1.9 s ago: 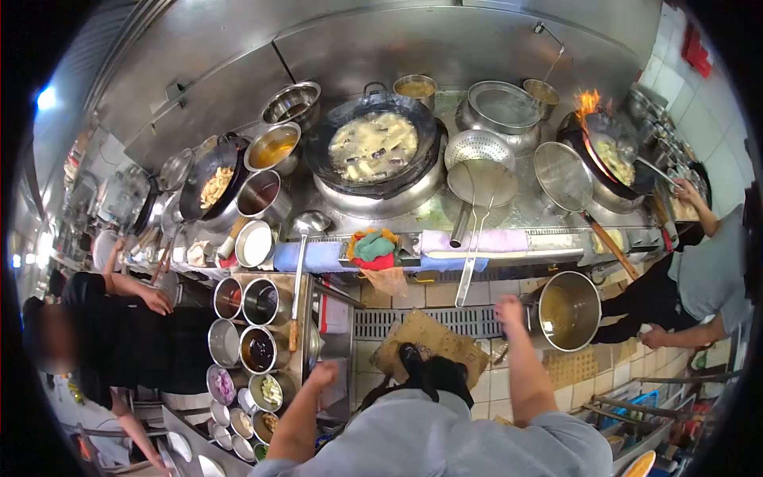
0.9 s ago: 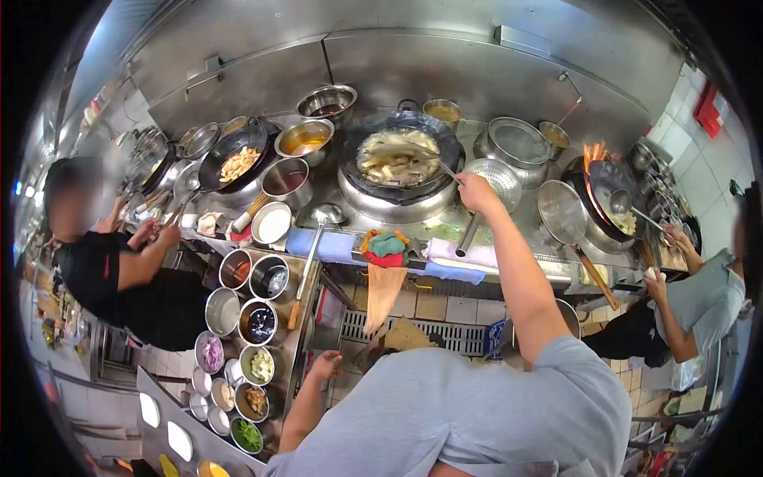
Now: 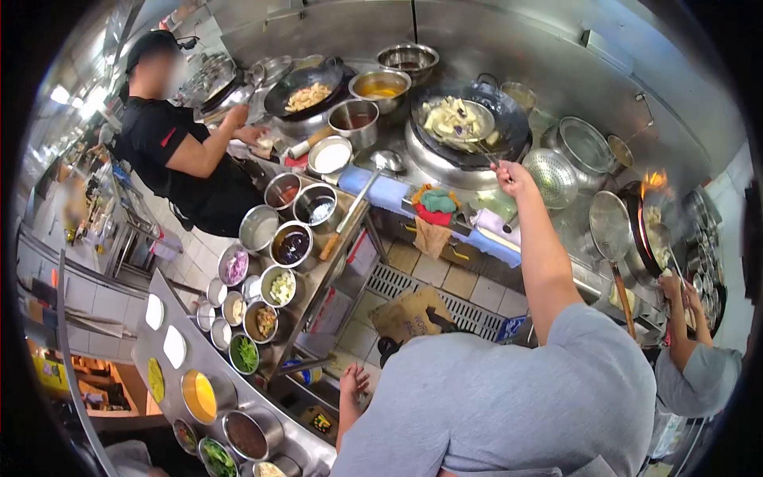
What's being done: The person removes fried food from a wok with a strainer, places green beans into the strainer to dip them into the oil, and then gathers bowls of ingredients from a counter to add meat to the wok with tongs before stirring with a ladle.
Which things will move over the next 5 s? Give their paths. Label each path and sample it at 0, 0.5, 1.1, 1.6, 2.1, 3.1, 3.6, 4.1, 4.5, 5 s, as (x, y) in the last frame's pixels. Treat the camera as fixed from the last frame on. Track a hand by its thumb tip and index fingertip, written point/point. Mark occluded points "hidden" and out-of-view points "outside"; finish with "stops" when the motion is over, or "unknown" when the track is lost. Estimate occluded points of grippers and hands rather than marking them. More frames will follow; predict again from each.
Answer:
wire mesh skimmer with metal handle: (467, 124) (478, 104) (507, 111) (473, 101) (478, 103) (475, 89) (541, 90) (543, 99) (499, 123) (464, 109)
fried eggplant pieces: (452, 120) (470, 130) (459, 128) (452, 122) (464, 130) (464, 130) (464, 130) (464, 130) (466, 122) (451, 117)
left hand: (353, 361)/(354, 360) (359, 348)/(362, 344) (353, 358)/(355, 355) (360, 360)/(362, 358) (354, 327)/(355, 324) (366, 340)/(369, 338) (346, 333)/(346, 329) (361, 358)/(363, 358) (358, 308)/(359, 302) (351, 357)/(351, 352)
right hand: (500, 157)/(496, 161) (514, 147)/(513, 136) (525, 157)/(526, 148) (496, 147)/(493, 143) (509, 160)/(512, 154) (515, 142)/(511, 136) (561, 150)/(562, 144) (569, 162)/(571, 153) (506, 163)/(503, 157) (494, 155)/(493, 150)

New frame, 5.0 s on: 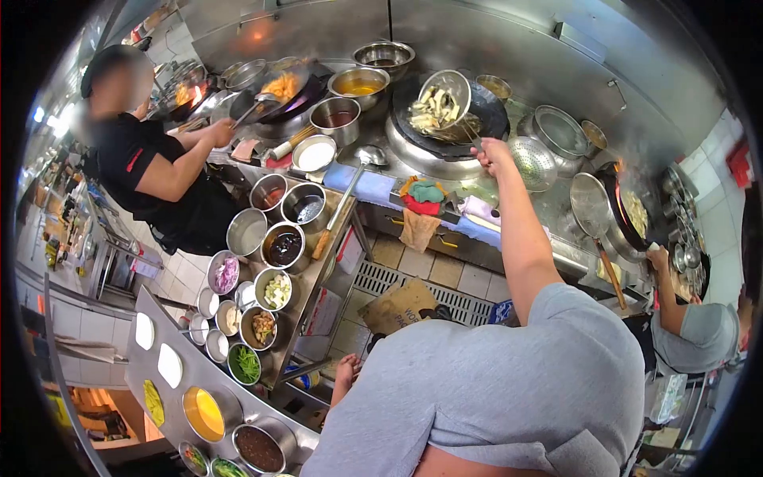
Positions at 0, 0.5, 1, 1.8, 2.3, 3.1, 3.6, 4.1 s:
wire mesh skimmer with metal handle: (446, 101) (454, 85) (491, 107) (466, 97) (488, 96) (544, 136) (490, 105) (455, 111)
fried eggplant pieces: (434, 110) (449, 114) (451, 114) (451, 110) (463, 110) (463, 110) (463, 110) (449, 109)
left hand: (354, 354)/(353, 349) (351, 332)/(354, 330) (351, 337)/(350, 334) (355, 337)/(356, 333) (365, 334)/(366, 330) (364, 327)/(366, 322) (361, 323)/(361, 318) (363, 364)/(363, 359)
right hand: (481, 142)/(479, 138) (485, 133)/(486, 125) (514, 146)/(510, 141) (503, 136)/(500, 128) (522, 151)/(520, 142) (550, 203)/(554, 193) (517, 146)/(518, 144) (486, 160)/(485, 158)

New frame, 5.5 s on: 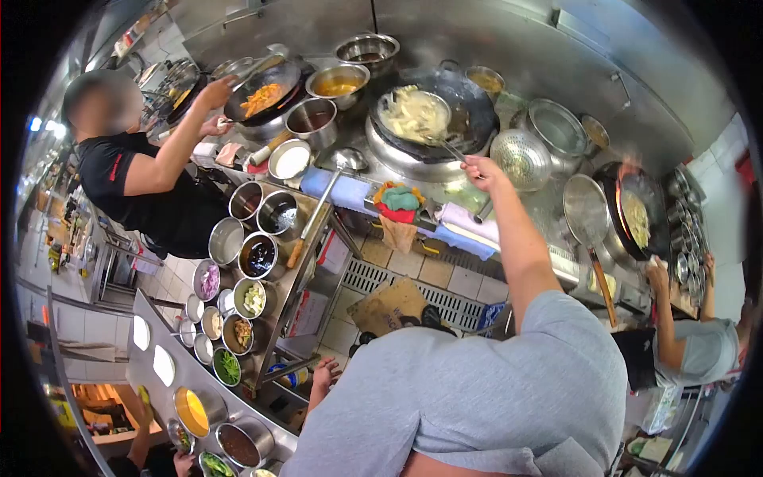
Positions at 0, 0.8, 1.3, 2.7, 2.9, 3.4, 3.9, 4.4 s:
wire mesh skimmer with metal handle: (417, 119) (546, 129) (542, 111) (439, 111) (455, 109) (421, 103) (464, 103) (556, 139)
fried eggplant pieces: (412, 113) (539, 128) (519, 152) (519, 152) (519, 152) (519, 152) (519, 152) (533, 156)
left hand: (332, 361)/(333, 354) (411, 288)/(412, 274) (445, 268)/(443, 255) (321, 337)/(320, 331) (322, 339)/(320, 332) (328, 351)/(326, 345) (367, 285)/(368, 279) (494, 223)/(489, 207)
right hand: (466, 156)/(466, 156) (571, 201)/(569, 195) (572, 195)/(570, 187) (475, 139)/(461, 140) (493, 141)/(490, 141) (480, 148)/(477, 145) (513, 172)/(510, 166) (573, 219)/(572, 211)

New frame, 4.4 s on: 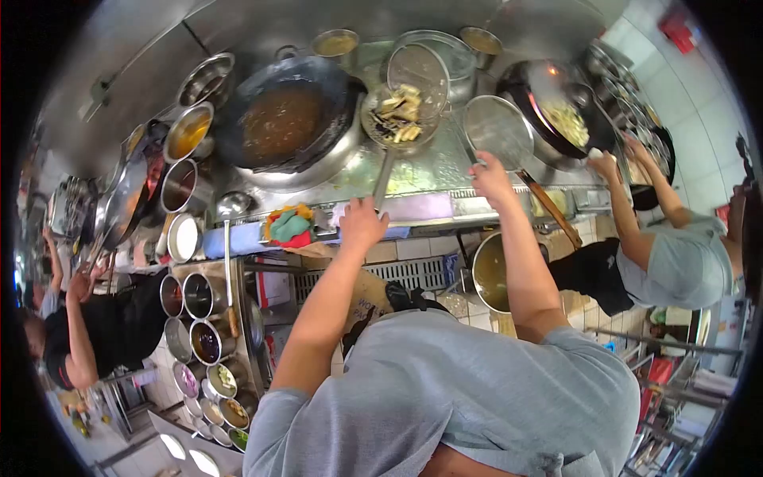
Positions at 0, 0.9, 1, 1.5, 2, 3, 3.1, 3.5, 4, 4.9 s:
wire mesh skimmer with metal handle: (420, 81) (376, 29) (387, 43) (440, 89) (510, 429) outside (530, 444) (426, 122) (396, 135) (401, 148)
perforated steel strainer ladle: (399, 119) (385, 129) (384, 122) (392, 129) (495, 356) (542, 449) (512, 385) (404, 149) (392, 130) (398, 126)
fried eggplant pieces: (398, 116) (375, 132) (368, 125) (383, 141) (487, 408) outside stops
left hand: (385, 213)/(372, 198) (387, 193)/(384, 195) (381, 189)/(376, 193) (368, 200)/(361, 204) (375, 389)/(384, 393) (465, 440)/(467, 446) (417, 395)/(425, 403) (360, 229)/(368, 230) (382, 193)/(385, 194) (386, 301)/(376, 314)
right hand: (478, 166)/(475, 155) (410, 106)/(411, 94) (418, 139)/(420, 126) (433, 225)/(443, 206) outside/(428, 468) outside outside/(426, 474) (423, 274)/(429, 254) (408, 244)/(416, 225) outside

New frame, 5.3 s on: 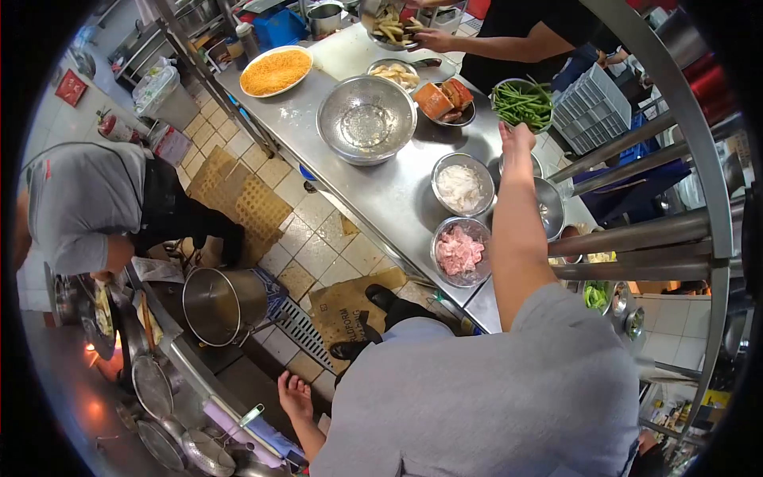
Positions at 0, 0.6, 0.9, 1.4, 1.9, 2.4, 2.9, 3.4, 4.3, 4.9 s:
wire mesh skimmer with metal handle: (210, 452) (210, 452) (210, 452) (150, 448) (169, 421) (245, 348) (264, 326) (263, 315) (187, 391) (141, 452)
perforated steel strainer ladle: (203, 453) (203, 453) (203, 453) (203, 453) (203, 453) (203, 453) (203, 453) (203, 453) (208, 455) outside
steel bowl for green beans: (521, 106) (258, 364) (248, 454) outside outside (360, 239) (401, 193) stops
green beans: (522, 104) (264, 351) (252, 439) (205, 466) (207, 449) (207, 449) (207, 449) (207, 449) (205, 449) outside
left hand: (279, 376)/(286, 372) (257, 412)/(253, 405) outside outside outside (343, 272)/(346, 266) (280, 405)/(286, 402) (254, 450)/(254, 449) (224, 452)/(229, 448) outside
right hand: (519, 121)/(521, 117) (263, 360)/(261, 359) (245, 426)/(238, 420) (206, 444)/(199, 441) (242, 422)/(229, 414) (342, 367)/(336, 372) (372, 321)/(362, 319) (380, 312)/(373, 304) (253, 373)/(248, 368) (164, 413)/(162, 414)

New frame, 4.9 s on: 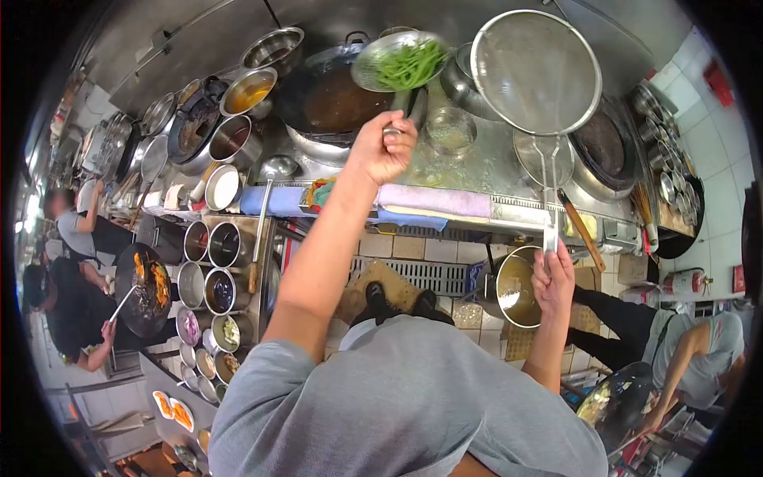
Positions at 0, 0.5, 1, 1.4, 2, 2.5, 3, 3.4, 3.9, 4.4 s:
wire mesh skimmer with metal handle: (535, 79) (428, 79) (357, 90) (357, 90) hidden hidden hidden hidden hidden hidden
perforated steel strainer ladle: (399, 63) (351, 103) hidden hidden hidden hidden hidden hidden hidden hidden
green beans: (409, 64) (352, 98) hidden hidden hidden hidden hidden hidden hidden hidden
steel bowl of white meat: outside outside outside outside outside outside outside (368, 461) (354, 464) (353, 463)
left hand: (399, 109)/(403, 116) (353, 116)/(353, 123) (337, 214)/(356, 228) (331, 379)/(333, 383) outside outside outside outside outside/(418, 476) outside
right hand: (553, 251)/(552, 233) (422, 132)/(424, 116) (381, 221)/(382, 199) (379, 242)/(382, 245) (363, 276)/(366, 275) (320, 380)/(323, 378) outside (332, 476)/(340, 474) (335, 471)/(335, 470) (337, 472)/(336, 470)

